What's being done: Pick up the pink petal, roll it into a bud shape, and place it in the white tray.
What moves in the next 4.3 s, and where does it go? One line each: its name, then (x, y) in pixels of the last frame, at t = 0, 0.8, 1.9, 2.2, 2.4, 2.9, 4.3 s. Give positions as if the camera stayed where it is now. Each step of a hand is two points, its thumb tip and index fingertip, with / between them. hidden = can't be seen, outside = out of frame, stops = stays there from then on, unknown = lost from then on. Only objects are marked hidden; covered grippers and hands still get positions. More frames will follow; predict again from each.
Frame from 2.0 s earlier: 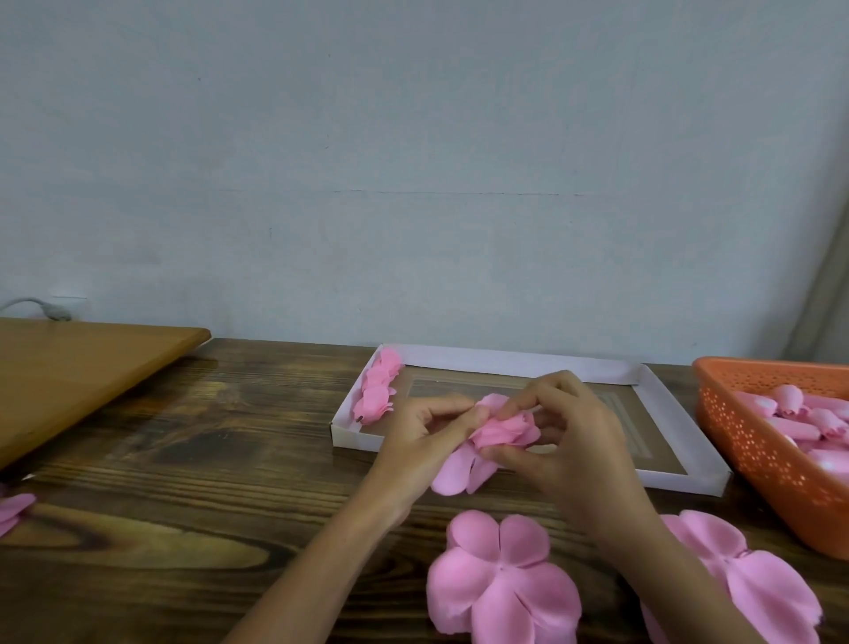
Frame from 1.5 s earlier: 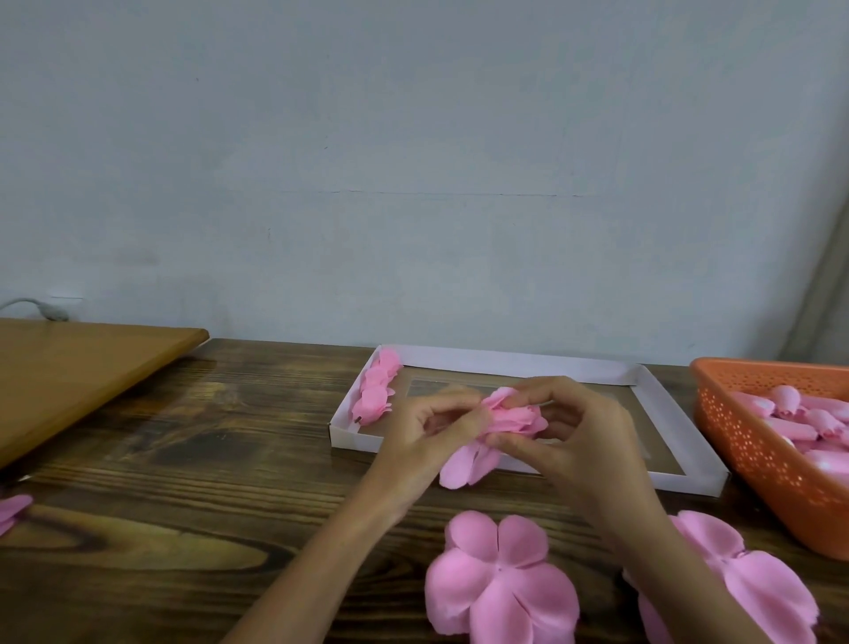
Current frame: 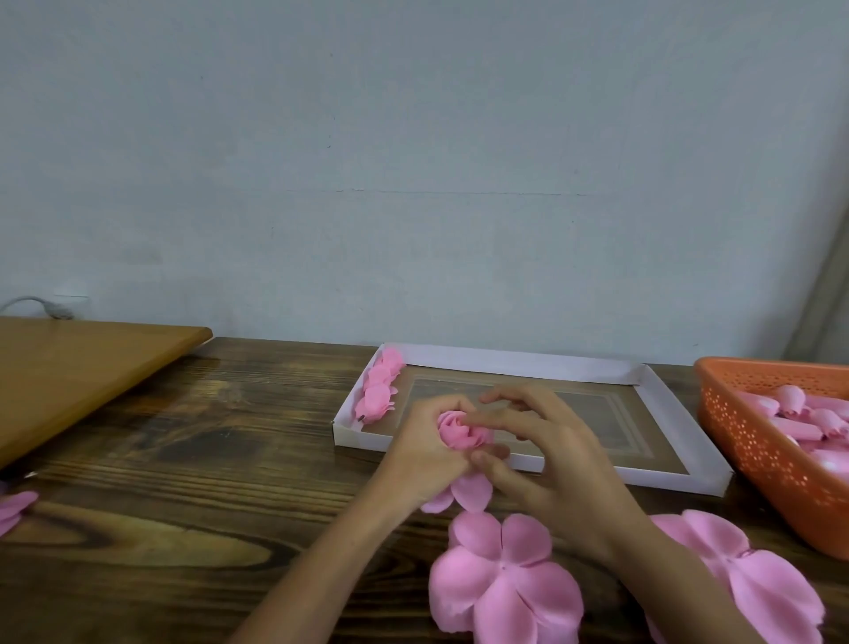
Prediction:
pink foam rose: (463, 434) (461, 431) (489, 449) (511, 414) (520, 406) (504, 416) (506, 421)
left hand: (495, 454)/(486, 439) (507, 437)/(483, 401) (532, 480)/(483, 346) (494, 434)/(483, 375) (471, 409)/(474, 413) (481, 411)/(489, 418) (485, 399)/(481, 360)
right hand: (478, 456)/(463, 420) (486, 443)/(479, 430) (477, 466)/(468, 438) (506, 426)/(510, 401) (519, 414)/(526, 388) (517, 428)/(513, 397) (508, 424)/(515, 399)

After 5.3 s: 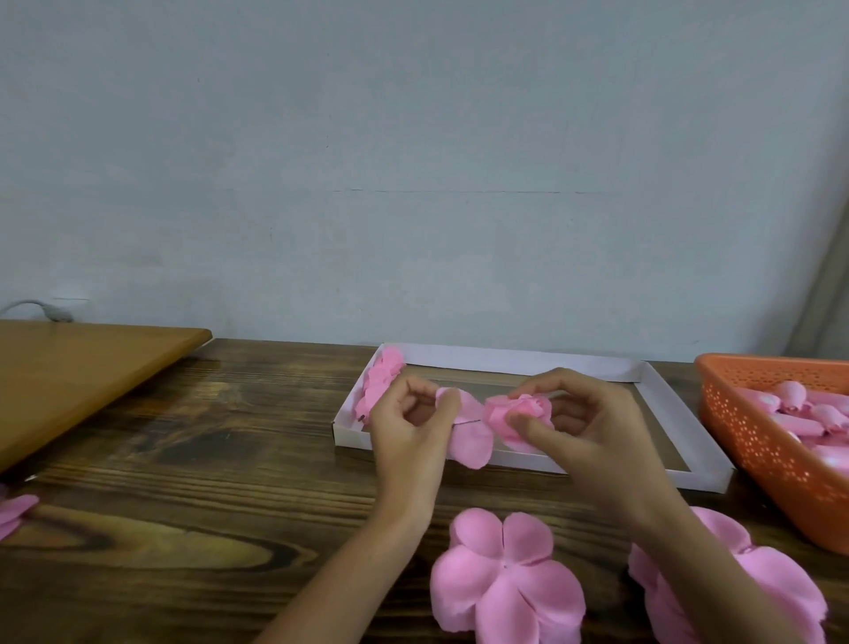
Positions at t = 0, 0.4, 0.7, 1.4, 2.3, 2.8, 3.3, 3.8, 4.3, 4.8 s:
pink foam rose: (504, 421) (507, 429) (517, 428) (480, 432) (459, 428) (479, 431) (446, 432) (439, 432) (467, 423) (448, 423)
left hand: (448, 396)/(442, 404) (483, 395)/(476, 407) (502, 403)/(503, 414) (459, 370)/(502, 429) (434, 365)/(478, 421) (479, 380)/(500, 445) (442, 367)/(461, 428) (422, 367)/(457, 430) (473, 379)/(490, 427) (479, 387)/(475, 407)
right hand: (513, 421)/(516, 402) (503, 436)/(506, 418) (512, 434)/(499, 396) (470, 436)/(481, 401) (459, 471)/(456, 461) (457, 448)/(492, 431) (457, 451)/(456, 448) (441, 458)/(447, 456) (455, 444)/(487, 455) (465, 446)/(475, 423)

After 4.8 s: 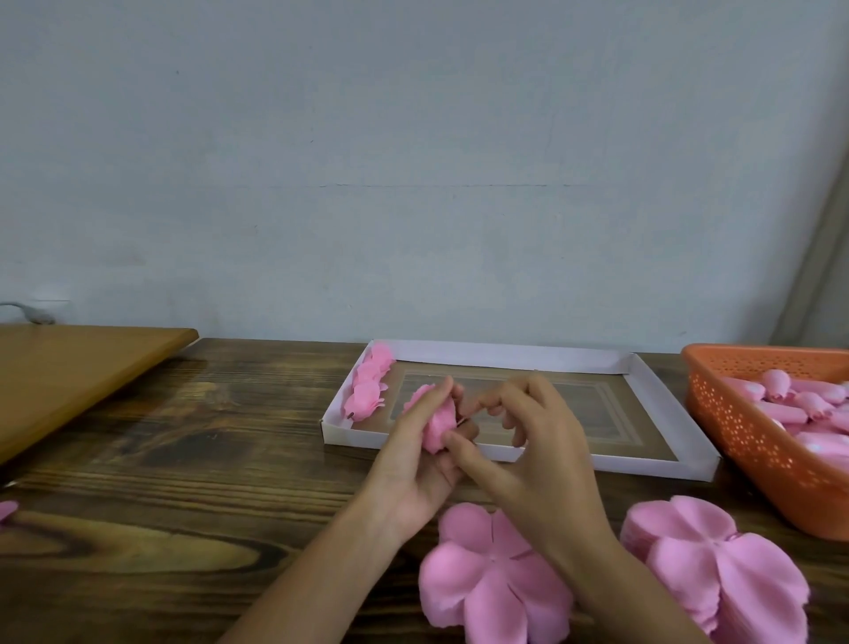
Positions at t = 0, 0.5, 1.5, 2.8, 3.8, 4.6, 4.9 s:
pink foam rose: (435, 418) (429, 425) (428, 429) (443, 434) (436, 437) (426, 410) (427, 411)
left hand: (466, 381)/(462, 402) (457, 378)/(466, 394) (437, 367)/(435, 411) (459, 375)/(472, 411) (438, 365)/(443, 434) (479, 403)/(452, 399) (475, 389)/(459, 389)
right hand: (452, 441)/(462, 418) (439, 462)/(427, 446) (449, 438)/(447, 428) (460, 434)/(455, 434) (447, 459)/(436, 447) (465, 415)/(479, 410) (437, 448)/(452, 404)

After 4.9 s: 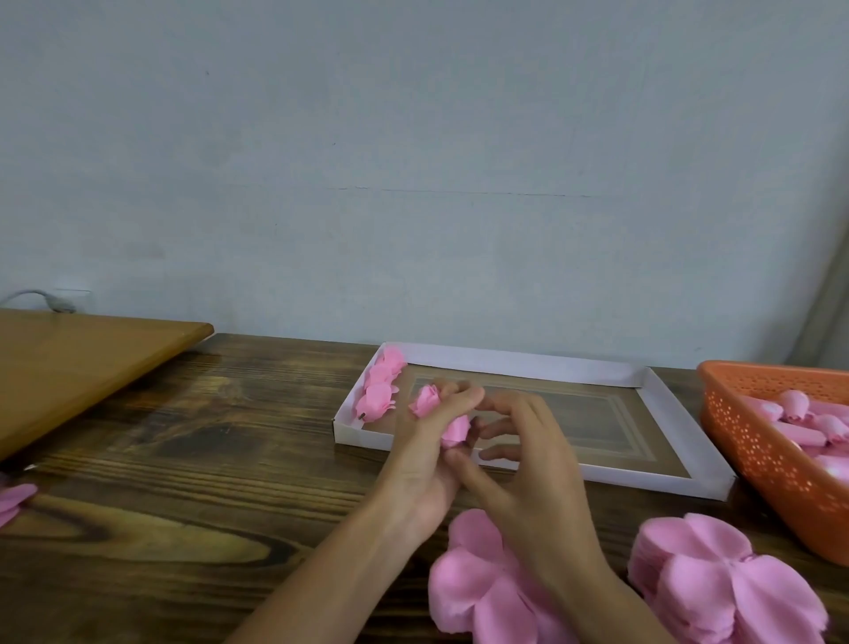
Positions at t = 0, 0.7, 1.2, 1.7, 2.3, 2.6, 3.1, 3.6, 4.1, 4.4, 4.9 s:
pink foam rose: (442, 416) (447, 414) (449, 417) (455, 427) (460, 436) (453, 437) (452, 435) (448, 423) (438, 415) (455, 419) (481, 444)
left hand: (492, 395)/(475, 395) (510, 398)/(522, 409) (498, 410)/(476, 433) (487, 430)/(468, 446) (487, 381)/(504, 389) (508, 393)/(515, 419) (492, 396)/(491, 433) (488, 384)/(482, 438) (489, 412)/(458, 435) (512, 411)/(487, 441) (525, 464)/(527, 442)
right hand: (451, 453)/(468, 409) (458, 436)/(445, 418) (500, 440)/(459, 402) (487, 450)/(457, 428) (448, 459)/(462, 411) (460, 443)/(447, 431) (457, 422)/(438, 438) (454, 429)/(440, 451) (482, 445)/(475, 413) (455, 484)/(479, 395) (469, 493)/(465, 435)

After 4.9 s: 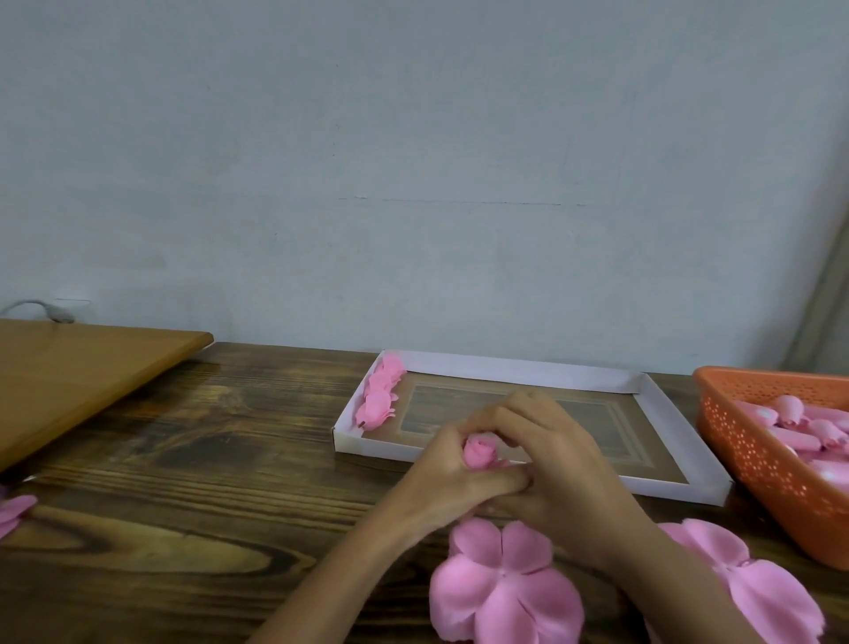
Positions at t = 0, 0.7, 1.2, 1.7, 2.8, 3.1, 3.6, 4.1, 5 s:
pink foam rose: (480, 451) (440, 371) (421, 370) stops
pink five-lobed petal sheet: (504, 578) (504, 578) (504, 578) (504, 578) (504, 578) hidden hidden hidden (462, 453)
left hand: (524, 471)/(526, 449) (412, 397)/(395, 396) (441, 426)/(420, 452) (444, 428)/(417, 461) unknown
right hand: (469, 500)/(465, 442) (430, 378)/(433, 369) (413, 373)/(438, 361) (413, 363)/(434, 356) unknown

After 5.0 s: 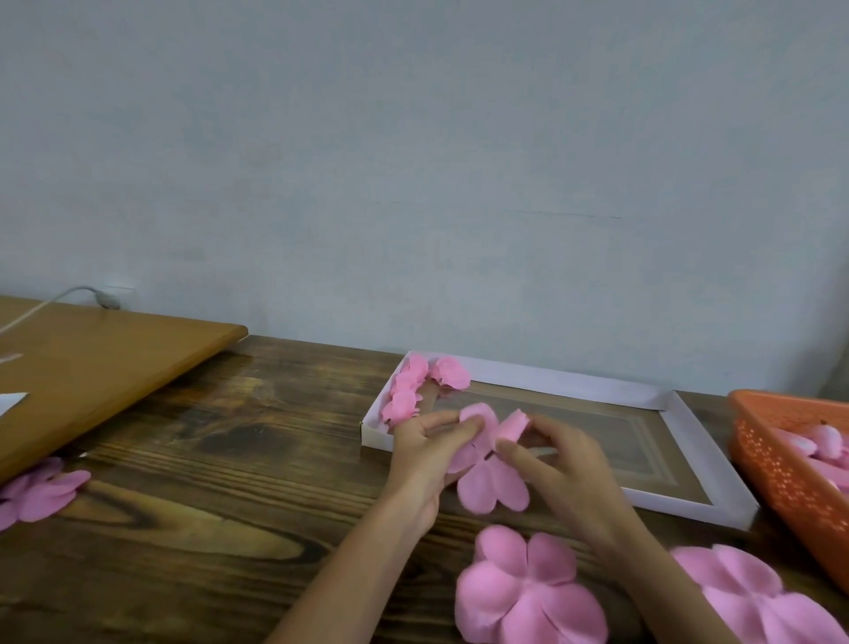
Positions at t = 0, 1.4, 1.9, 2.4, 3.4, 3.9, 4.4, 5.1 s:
pink five-lobed petal sheet: (488, 461) (501, 464) (507, 465) (511, 451) (497, 457) (507, 458) (502, 442) (512, 446)
pink foam bud core: (512, 428) (518, 430) (533, 420) (554, 412) (526, 431) (533, 431) (543, 425) (547, 421)
left hand: (479, 420)/(472, 415) (509, 414)/(515, 410) (509, 420)/(514, 387) (513, 464)/(501, 398) (499, 408)/(487, 397) (511, 413)/(523, 413) (487, 416)/(487, 418) (506, 428)/(491, 407)
right hand: (498, 440)/(496, 437) (495, 445)/(525, 440) (513, 434)/(541, 400) (535, 414)/(541, 414) (498, 445)/(516, 430) (499, 441)/(534, 410) (517, 435)/(533, 424) (526, 426)/(539, 418)

